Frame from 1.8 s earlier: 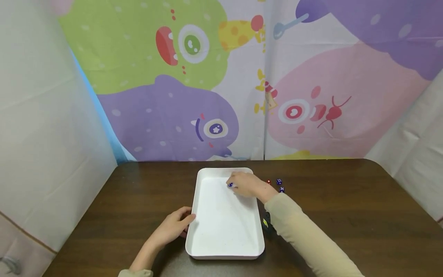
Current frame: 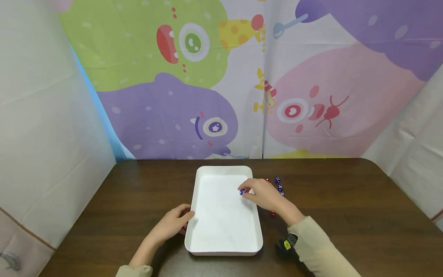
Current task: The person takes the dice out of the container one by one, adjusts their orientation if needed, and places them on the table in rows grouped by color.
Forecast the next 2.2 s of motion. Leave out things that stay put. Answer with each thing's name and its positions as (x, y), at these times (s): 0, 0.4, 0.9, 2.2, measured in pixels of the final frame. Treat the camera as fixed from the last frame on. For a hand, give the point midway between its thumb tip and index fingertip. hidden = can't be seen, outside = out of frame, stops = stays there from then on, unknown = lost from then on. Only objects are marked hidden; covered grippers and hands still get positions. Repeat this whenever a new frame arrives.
blue die with white pips: (242, 192) (248, 193) (264, 195) (285, 209)
right hand: (237, 189) (243, 190) (258, 193) (282, 205)

